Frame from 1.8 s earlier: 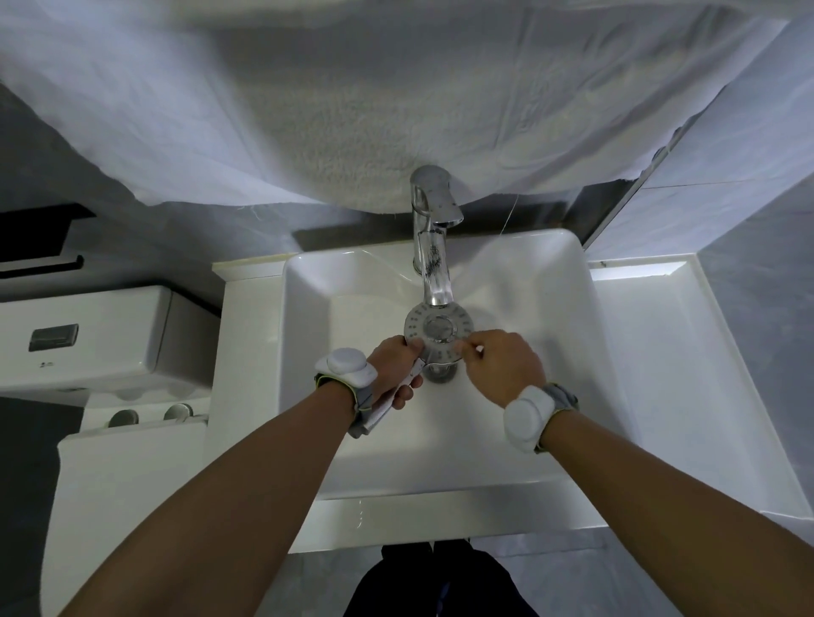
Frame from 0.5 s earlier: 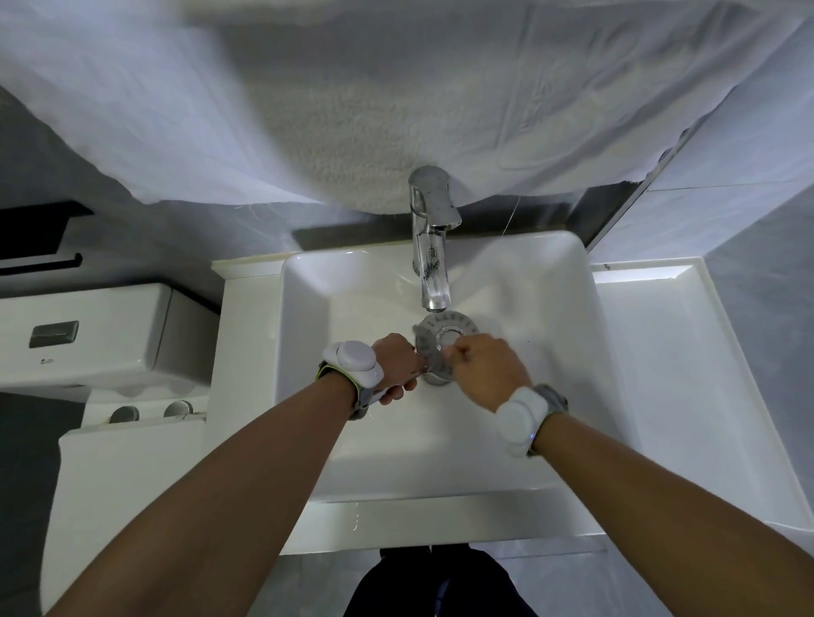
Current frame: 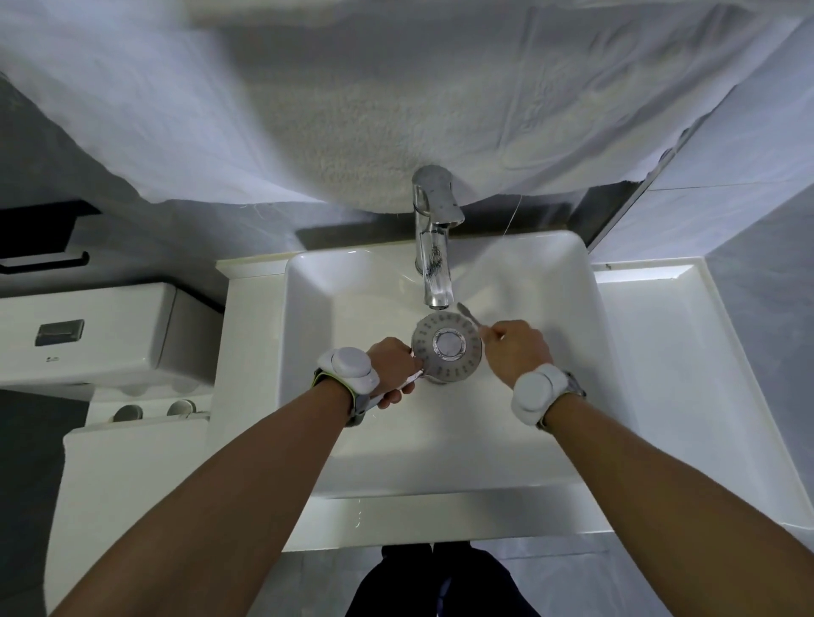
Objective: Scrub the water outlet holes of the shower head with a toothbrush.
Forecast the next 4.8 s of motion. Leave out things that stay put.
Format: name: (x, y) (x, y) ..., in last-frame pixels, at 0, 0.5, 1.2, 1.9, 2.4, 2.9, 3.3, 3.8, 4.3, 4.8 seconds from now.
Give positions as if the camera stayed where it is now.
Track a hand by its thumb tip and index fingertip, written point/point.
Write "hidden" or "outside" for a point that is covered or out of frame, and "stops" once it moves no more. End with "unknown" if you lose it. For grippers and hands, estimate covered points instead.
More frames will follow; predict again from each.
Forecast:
chrome handheld shower head: (430, 361) (424, 362) (433, 353) (427, 345) (426, 350) (416, 352) (407, 369) (419, 377) (412, 375) (413, 366)
gray toothbrush: (477, 323) (453, 349) (458, 361) (464, 339) (459, 365) (454, 334) (450, 346) (464, 338) (459, 351) (466, 358)
left hand: (415, 365)/(409, 376) (415, 362)/(409, 375) (424, 363)/(430, 371) (417, 357)/(419, 364) (414, 363)/(421, 368) (410, 371)/(420, 371) (402, 392)/(402, 379) (417, 370)/(418, 379) (415, 362)/(410, 381) (416, 352)/(414, 372)
right hand: (484, 326)/(482, 346) (455, 336)/(454, 356) (461, 351)/(458, 363) (462, 337)/(456, 352) (458, 363)/(459, 379) (454, 332)/(453, 349) (450, 348)/(448, 365) (471, 344)/(463, 362) (464, 347)/(459, 364) (469, 361)/(469, 387)

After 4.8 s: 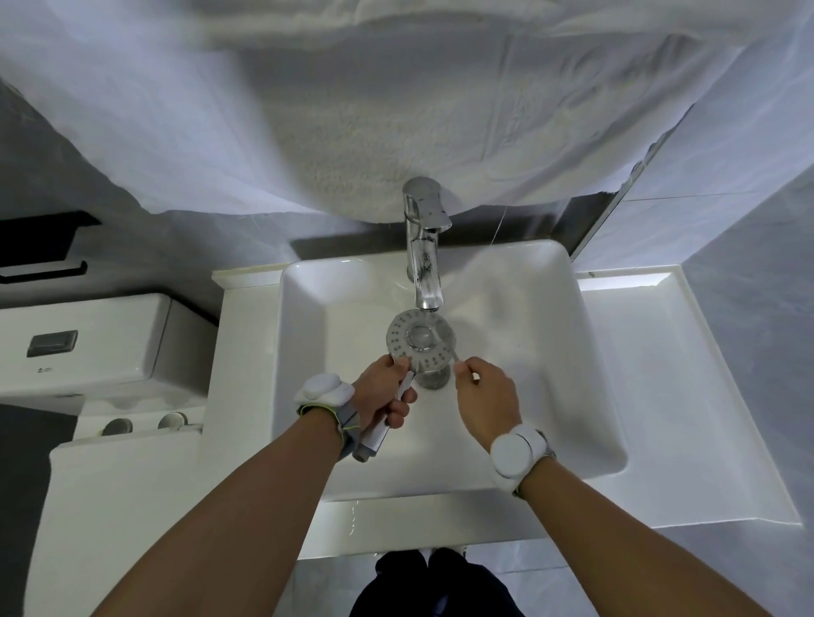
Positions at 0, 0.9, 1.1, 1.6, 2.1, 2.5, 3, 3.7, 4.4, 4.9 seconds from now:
chrome handheld shower head: (406, 369) (399, 361) (373, 381) (354, 389) (363, 387) (392, 396) (398, 392) (371, 401) (373, 399) (383, 399)
gray toothbrush: (457, 360) (455, 220) (480, 324) (454, 334) (430, 343) (411, 351) (421, 344) (447, 372) (429, 373) (414, 384)
left hand: (408, 356)/(407, 374) (401, 354)/(404, 370) (378, 379)/(382, 388) (353, 392)/(363, 395) (369, 374)/(368, 392) (398, 391)/(394, 391) (404, 384)/(400, 392) (376, 394)/(375, 401) (372, 387)/(379, 397) (381, 391)/(391, 397)
right hand: (460, 363)/(460, 388) (460, 224)/(455, 268) (483, 328)/(472, 334) (439, 365)/(446, 374) (424, 355)/(425, 374) (401, 343)/(409, 368) (413, 334)/(422, 361) (454, 381)/(446, 379) (423, 372)/(431, 400) (411, 378)/(422, 400)

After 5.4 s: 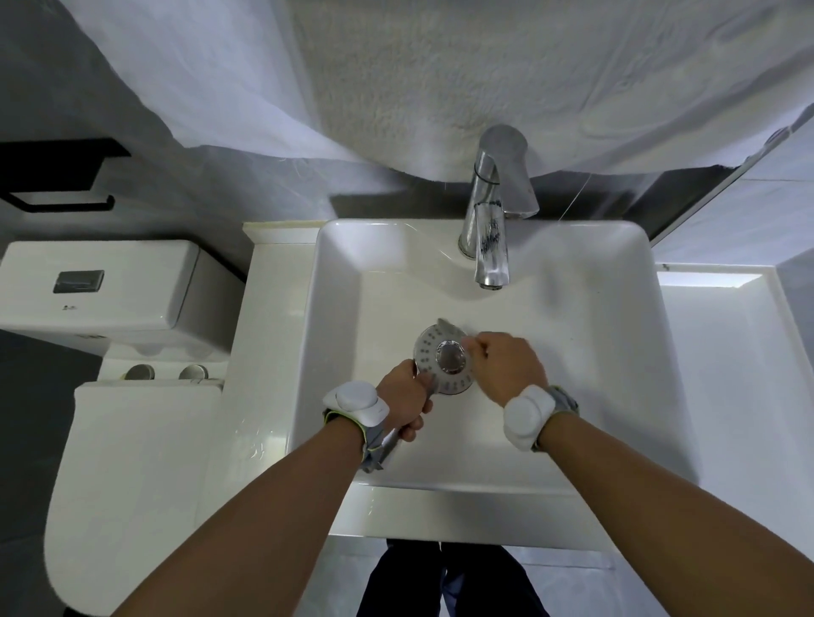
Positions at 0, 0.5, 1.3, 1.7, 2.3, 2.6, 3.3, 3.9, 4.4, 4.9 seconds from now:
chrome handheld shower head: (427, 380) (432, 379) (409, 371) (422, 369) (428, 360) (403, 346) (413, 359) (420, 373) (414, 381) (420, 382)
gray toothbrush: (462, 337) (461, 336) (473, 362) (464, 359) (461, 357) (454, 351) (468, 349) (476, 349) (504, 355) (471, 352)
left hand: (426, 372)/(431, 383) (431, 371)/(435, 384) (409, 374)/(413, 377) (417, 375)/(429, 377) (424, 365)/(434, 367) (399, 352)/(410, 354) (410, 359)/(424, 373) (415, 370)/(427, 388) (409, 383)/(425, 385) (419, 383)/(427, 383)
right hand: (463, 337)/(470, 364) (466, 334)/(468, 361) (478, 367)/(481, 390) (462, 360)/(467, 378) (464, 351)/(475, 371) (466, 353)/(469, 368) (469, 352)/(469, 368) (479, 351)/(478, 368) (503, 359)/(507, 381) (470, 351)/(467, 365)

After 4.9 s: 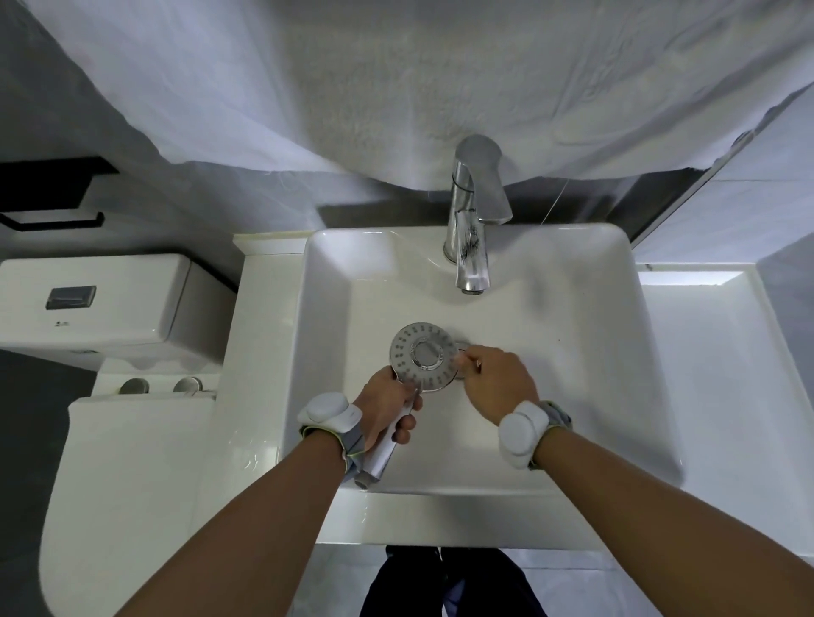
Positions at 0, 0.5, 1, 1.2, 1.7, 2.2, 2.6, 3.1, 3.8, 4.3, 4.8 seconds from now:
chrome handheld shower head: (408, 387) (414, 390) (420, 392) (414, 391) (403, 393) (401, 393) (409, 383) (401, 383) (419, 383) (409, 366) (382, 368)
gray toothbrush: (458, 356) (461, 344) (463, 345) (467, 346) (451, 361) (453, 374) (464, 361) (505, 357) (435, 356) (441, 365) (472, 358)
left hand: (408, 388)/(416, 388) (412, 387)/(418, 387) (413, 392)/(421, 390) (411, 390)/(414, 389) (402, 395)/(412, 394) (398, 398)/(413, 396) (407, 388)/(418, 387) (401, 385)/(416, 384) (421, 388)/(436, 388) (412, 369)/(422, 368) (382, 368)/(393, 367)
right hand: (457, 355)/(455, 369) (464, 348)/(462, 366) (467, 348)/(462, 365) (474, 354)/(474, 372) (455, 360)/(451, 380) (458, 375)/(458, 393) (465, 364)/(462, 386) (509, 360)/(510, 384) (439, 355)/(443, 375) (447, 364)/(459, 384) (472, 368)/(480, 376)

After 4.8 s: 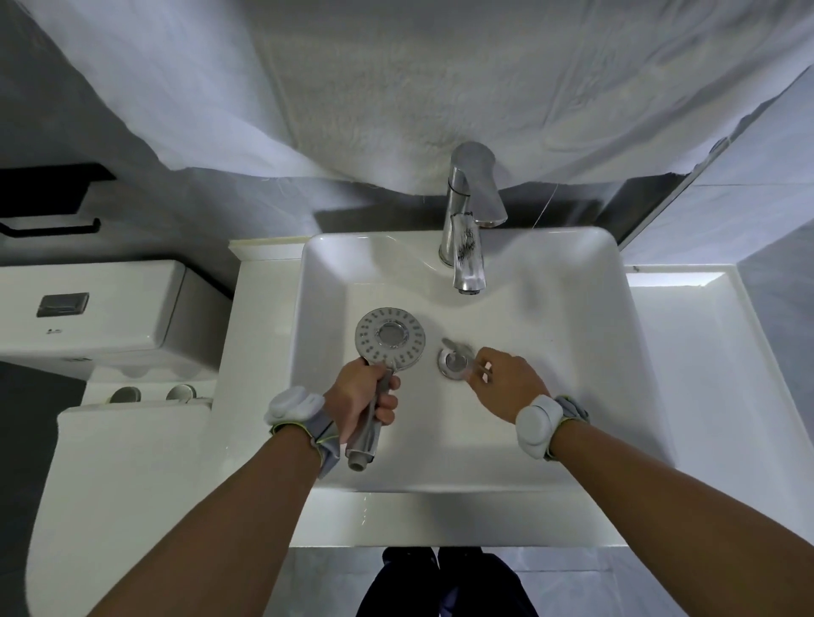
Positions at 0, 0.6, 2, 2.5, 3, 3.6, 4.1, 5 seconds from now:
chrome handheld shower head: (380, 370) (396, 371) (439, 351) (445, 353) (451, 353) (454, 357) (447, 360) (444, 358)
gray toothbrush: (468, 359) (453, 341) (516, 182) (518, 169) (518, 162) (517, 163) (573, 245) (546, 275)
chrome faucet lever: (482, 191) (482, 191) (477, 175) (476, 171) (476, 168) (476, 168) (480, 176) (480, 176)
left hand: (379, 370)/(391, 369) (393, 374)/(404, 368) (445, 319)/(448, 350) (465, 318)/(459, 353) (470, 315)/(463, 356) (475, 312)/(463, 361) (453, 316)/(455, 366) (454, 327)/(449, 353)
right hand: (468, 369)/(476, 376) (456, 359)/(469, 365) (473, 180)/(477, 230) (475, 167)/(480, 216) (472, 166)/(471, 217) (472, 159)/(475, 206) (550, 251)/(527, 244) (530, 274)/(511, 274)

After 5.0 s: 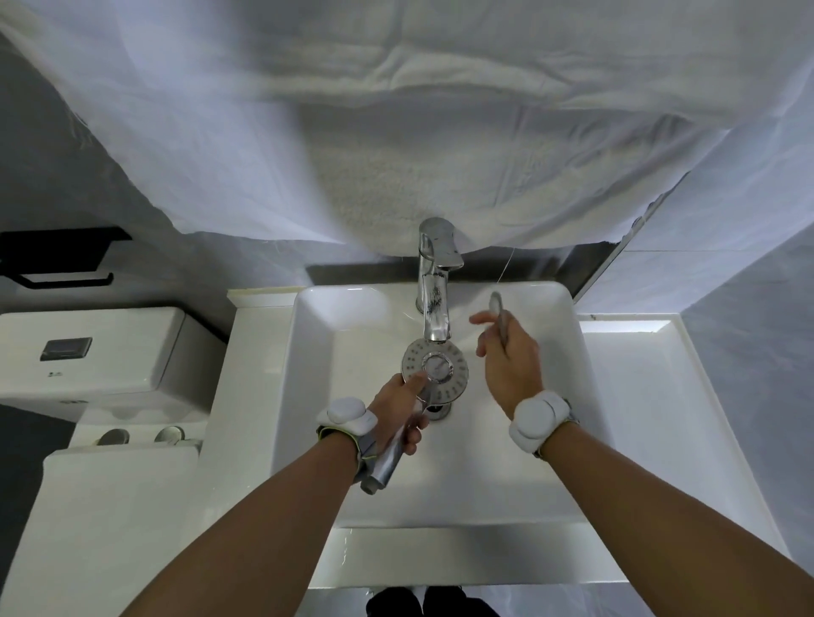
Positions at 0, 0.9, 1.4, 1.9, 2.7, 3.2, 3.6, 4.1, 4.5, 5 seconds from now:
chrome handheld shower head: (418, 399) (425, 396) (419, 413) (415, 414) (414, 418) (417, 419) (419, 421) (430, 387) (424, 397) (424, 422)
gray toothbrush: (502, 327) (483, 236) (447, 406) (433, 424) (446, 387) (445, 375) (444, 385) (483, 367) (466, 347) (471, 354)
left hand: (427, 371)/(424, 394) (429, 358)/(431, 385) (413, 371)/(440, 416) (408, 374)/(429, 415) (408, 383)/(422, 408) (408, 382)/(422, 410) (413, 384)/(427, 416) (445, 352)/(442, 393) (423, 365)/(428, 407) (433, 406)/(429, 410)
right hand: (489, 326)/(473, 325) (459, 235)/(439, 270) (452, 395)/(425, 354) (444, 423)/(416, 371) (437, 378)/(448, 403) (450, 373)/(449, 399) (441, 391)/(441, 414) (467, 368)/(466, 386) (425, 354)/(453, 356) (430, 354)/(473, 358)

